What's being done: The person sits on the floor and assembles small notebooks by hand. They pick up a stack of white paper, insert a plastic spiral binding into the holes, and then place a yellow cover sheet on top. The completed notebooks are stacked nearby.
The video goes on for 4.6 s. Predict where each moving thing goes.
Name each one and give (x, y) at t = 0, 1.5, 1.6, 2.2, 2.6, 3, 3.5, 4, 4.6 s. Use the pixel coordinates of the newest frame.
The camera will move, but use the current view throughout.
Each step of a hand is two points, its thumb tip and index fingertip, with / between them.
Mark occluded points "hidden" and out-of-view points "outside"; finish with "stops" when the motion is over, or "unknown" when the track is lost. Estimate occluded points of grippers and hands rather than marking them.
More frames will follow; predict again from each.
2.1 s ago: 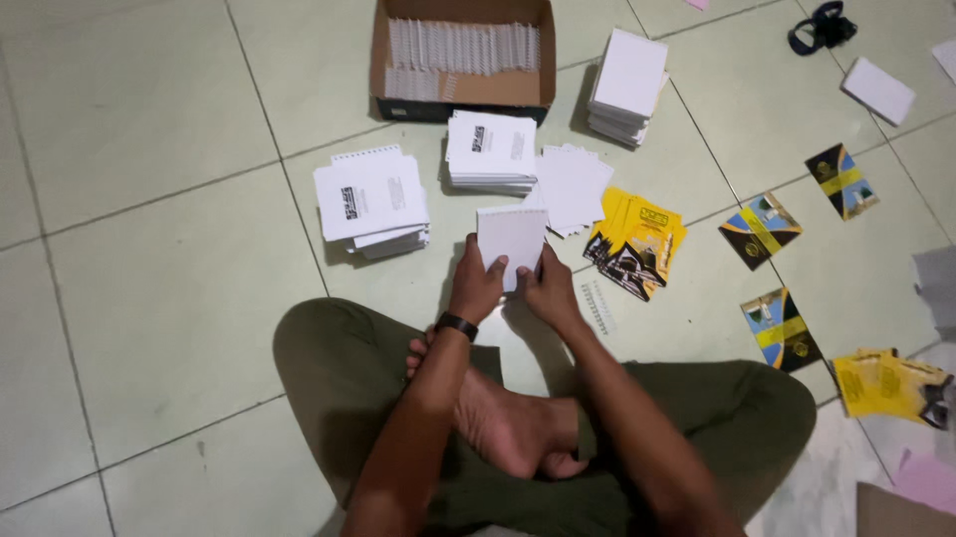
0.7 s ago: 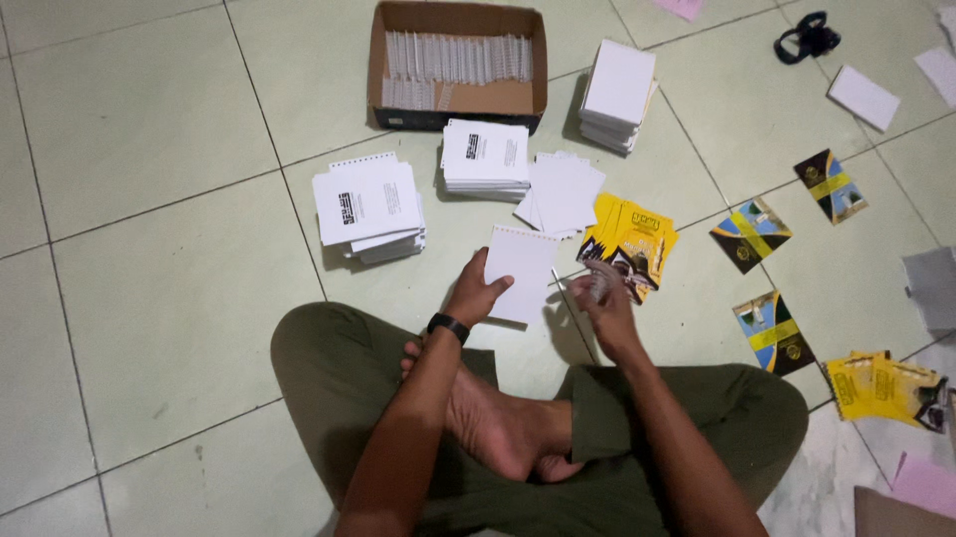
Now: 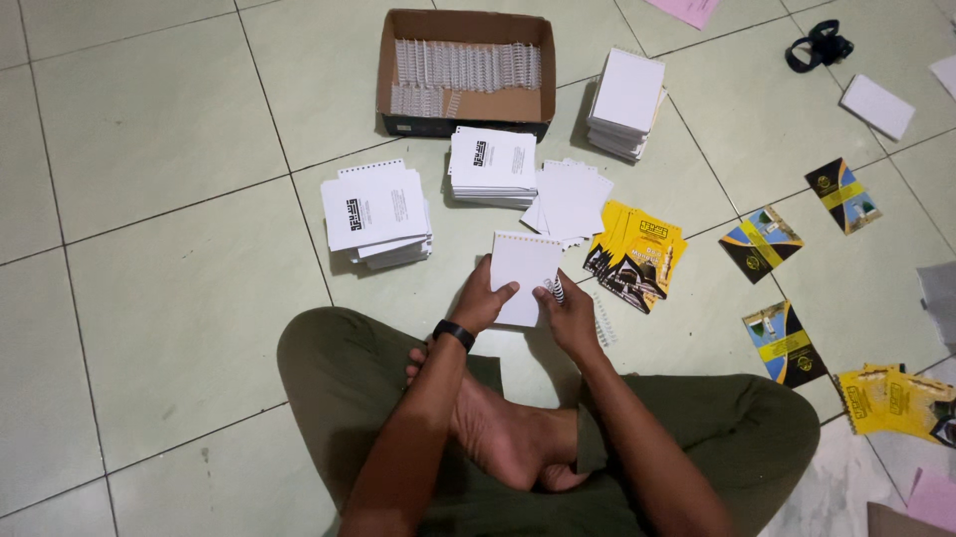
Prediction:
blank white punched paper stack: (524, 277) (527, 294) (528, 296) (536, 306) (536, 313) (538, 319) stops
plastic spiral binding: (556, 289) (540, 248) (540, 250) (559, 260) (561, 270) (564, 280) stops
left hand: (515, 284)/(507, 259) (530, 299)/(517, 267) (527, 300)/(521, 272) (531, 311)/(532, 285) (537, 314)/(536, 288) (542, 323)/(538, 284) (537, 322)/(543, 285) (551, 320)/(544, 279) (546, 326)/(541, 285)
right hand: (535, 288)/(545, 268) (532, 252)/(525, 239) (532, 255)/(529, 242) (534, 272)/(537, 262) (533, 270)/(539, 266) (534, 268)/(540, 265) (543, 271)/(549, 276) (549, 270)/(558, 269) (553, 282)/(565, 284)

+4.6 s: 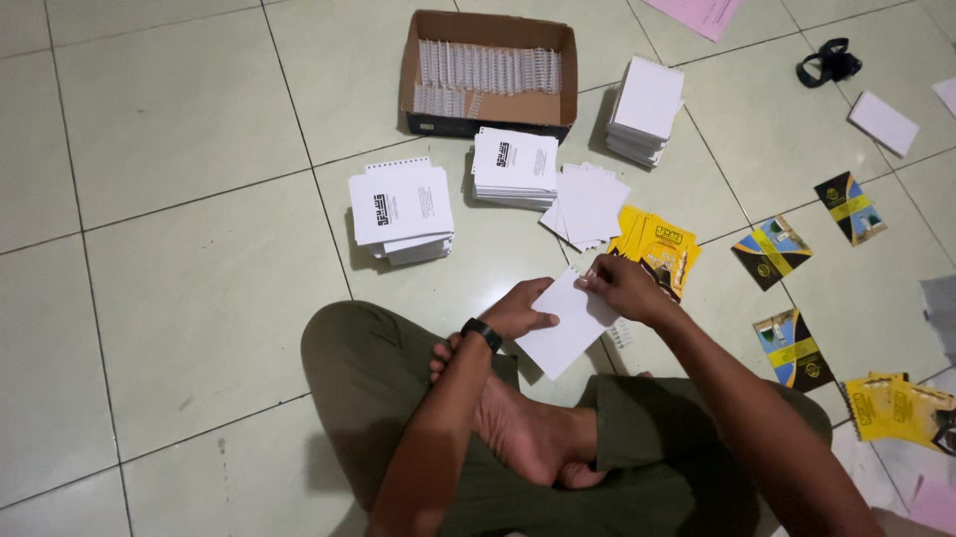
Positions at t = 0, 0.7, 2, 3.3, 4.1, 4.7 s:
right hand: (580, 281)/(591, 284) (589, 284)/(598, 288) (597, 297)/(613, 306) (579, 283)/(582, 285) (584, 296)/(590, 287) (600, 313)/(609, 305)

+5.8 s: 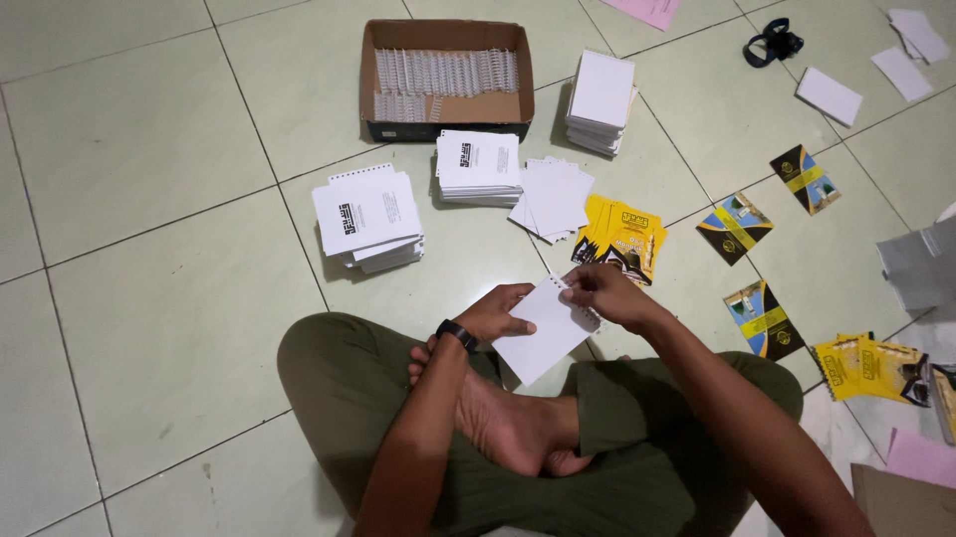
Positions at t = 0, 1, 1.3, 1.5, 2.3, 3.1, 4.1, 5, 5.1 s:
blank white punched paper stack: (545, 330) (539, 321) (543, 328) (547, 328) (513, 268) (606, 89) stops
plastic spiral binding: (575, 294) (568, 287) (572, 292) (574, 292) (516, 249) hidden hidden hidden hidden
punched paper stack with black logo: (367, 212) (367, 212) (367, 212) (367, 212) (367, 212) (367, 212) (370, 215) (511, 257) (504, 257)
left hand: (555, 333)/(548, 285) (536, 322)/(542, 290) (539, 328)/(546, 295) (542, 331)/(550, 298) (489, 281)/(485, 262) (511, 250)/(504, 247) (498, 261)/(499, 252) (493, 260)/(489, 242) (487, 260)/(470, 231)
right hand: (561, 293)/(563, 289) (566, 304)/(575, 291) (560, 287)/(567, 284) (556, 280)/(560, 277) (523, 281)/(524, 277) (616, 119)/(628, 105) (387, 209)/(371, 179) (512, 271)/(525, 254) (514, 265)/(520, 252)

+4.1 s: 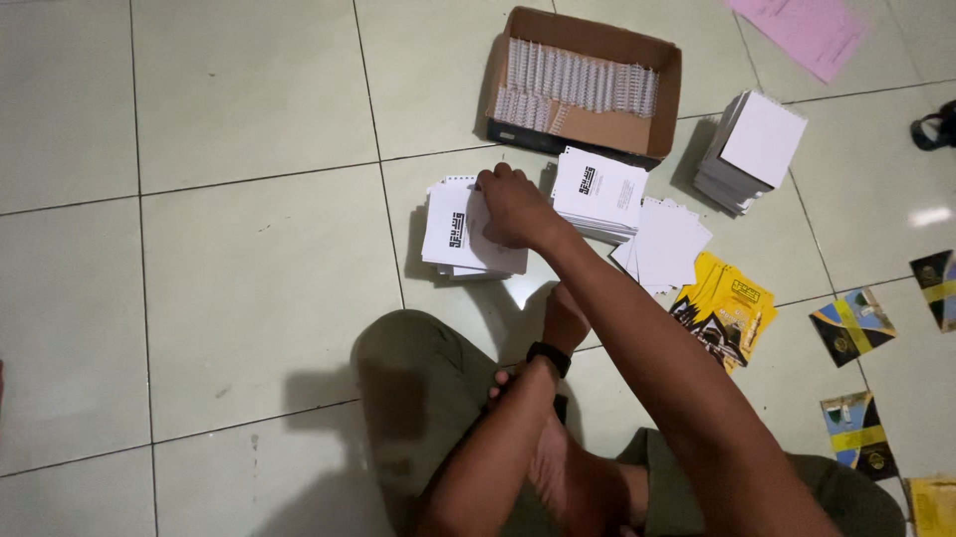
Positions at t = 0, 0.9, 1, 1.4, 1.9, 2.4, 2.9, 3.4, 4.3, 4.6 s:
punched paper stack with black logo: (474, 230) (612, 311) (604, 309) (594, 302) (603, 310) (609, 324) (604, 324) (591, 317) (594, 322) (613, 309)
yellow cover sheet: (732, 319) (732, 319) (732, 319) (732, 319) (732, 319) (732, 319) (732, 319) (728, 326) (608, 306) (612, 304)
left hand: (584, 301)/(586, 291) (591, 310)/(592, 289) (587, 309)/(577, 274) (582, 304)/(567, 275) (595, 317)/(589, 295) (599, 319)/(586, 280) (595, 322)/(589, 303) (587, 314)/(581, 296) (598, 310)/(593, 292) (595, 307)/(573, 275)
right hand: (495, 230)/(484, 191) (609, 326)/(628, 311) (611, 319)/(621, 307) (612, 319)/(611, 305) (606, 335)/(617, 314) (613, 356)/(626, 326) (674, 337)/(679, 326) (740, 351)/(763, 360) (618, 338)/(631, 316) (627, 325)/(636, 303)

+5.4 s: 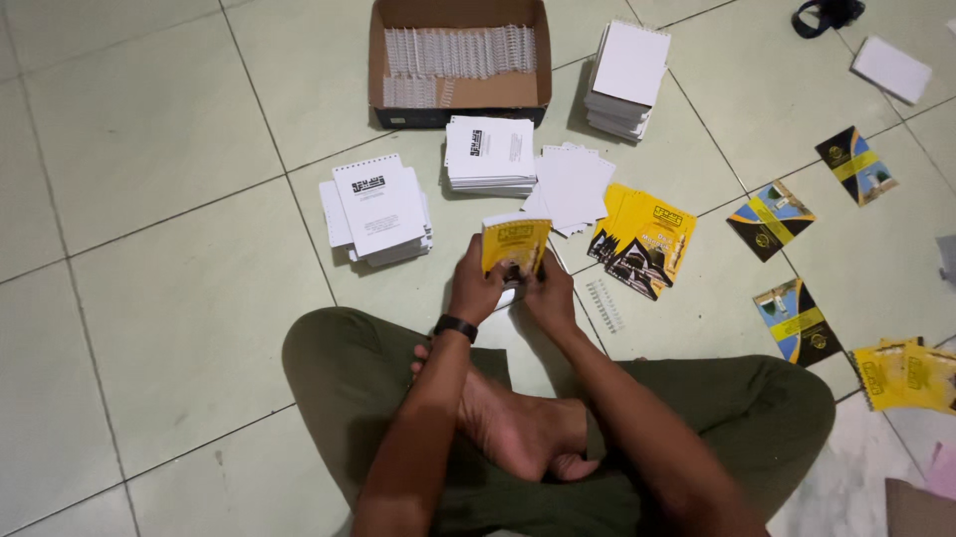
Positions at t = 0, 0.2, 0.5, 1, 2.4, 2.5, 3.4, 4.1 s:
yellow cover sheet: (514, 251) (497, 253) (501, 255) (501, 258) (467, 247) (473, 247) hidden hidden
blank white cover sheet: (574, 185) (574, 185) (570, 185) (573, 178) (510, 254) stops
left hand: (502, 257)/(496, 236) (492, 258)/(481, 241) (502, 261)/(491, 244) (504, 262)/(490, 242) (497, 253)/(481, 232) (507, 251)/(479, 227) (503, 255)/(491, 237) (495, 258)/(487, 239)
right hand: (525, 270)/(532, 248) (541, 257)/(548, 225) (584, 235)/(563, 196) (581, 212)/(580, 208) (519, 288)/(515, 259) (533, 271)/(567, 229) (528, 259)/(536, 233) (526, 259)/(536, 239)

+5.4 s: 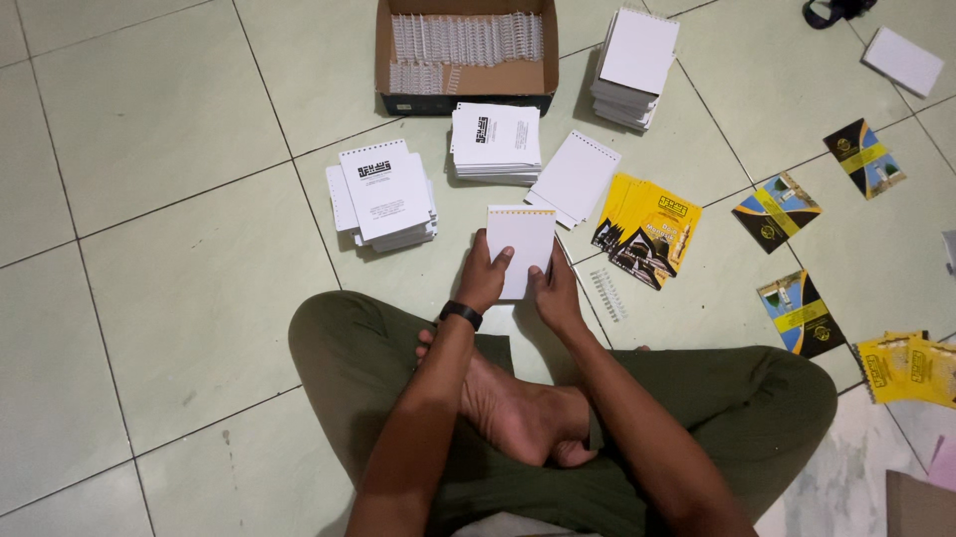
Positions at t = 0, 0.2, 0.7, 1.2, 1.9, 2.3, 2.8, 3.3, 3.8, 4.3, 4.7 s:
punched paper stack with black logo: (520, 252) (521, 250) (507, 238) (536, 242) (521, 242) (519, 244) (541, 258) (544, 294) (550, 296) stops
blank white cover sheet: (520, 254) (521, 251) (507, 240) (536, 242) (521, 242) (519, 244) (539, 263) (544, 296) (550, 297) stops
left hand: (507, 248)/(496, 230) (511, 245)/(496, 227) (500, 236)/(484, 218) (530, 256)/(562, 250) (539, 272)/(559, 279) (540, 272)/(560, 273) (520, 255)/(518, 246) (536, 284)/(519, 256) (542, 286)/(528, 260) (551, 281)/(508, 261) (537, 289)/(519, 267)
right hand: (534, 265)/(550, 227) (537, 264)/(553, 229) (541, 255)/(564, 233) (549, 251)/(562, 232) (531, 253)/(531, 235) (526, 252)/(527, 232) (549, 266)/(564, 252) (578, 282)/(584, 240) (589, 287)/(594, 245) stops

